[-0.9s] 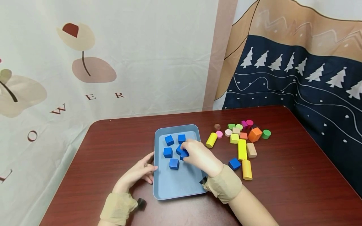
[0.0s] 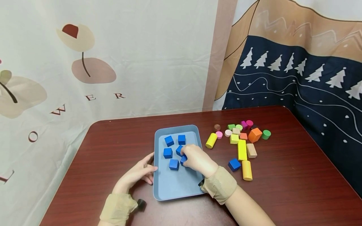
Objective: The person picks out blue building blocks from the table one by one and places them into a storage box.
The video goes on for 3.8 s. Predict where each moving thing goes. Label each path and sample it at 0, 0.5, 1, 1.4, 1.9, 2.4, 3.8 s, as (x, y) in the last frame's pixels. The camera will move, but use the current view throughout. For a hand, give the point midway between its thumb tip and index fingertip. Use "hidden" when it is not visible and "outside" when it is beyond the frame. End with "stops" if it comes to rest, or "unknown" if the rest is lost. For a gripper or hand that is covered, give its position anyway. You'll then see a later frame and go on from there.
right hand: (177, 161) (178, 161) (178, 162) (178, 160) (178, 154) (192, 147) (218, 156)

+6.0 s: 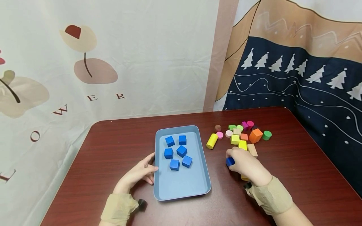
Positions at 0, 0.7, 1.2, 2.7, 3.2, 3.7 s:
blue cube block: (231, 161) (218, 152) (208, 150) (175, 170) (176, 177) (175, 178)
right hand: (223, 165) (210, 153) (199, 153) (167, 175) (169, 180) (169, 182)

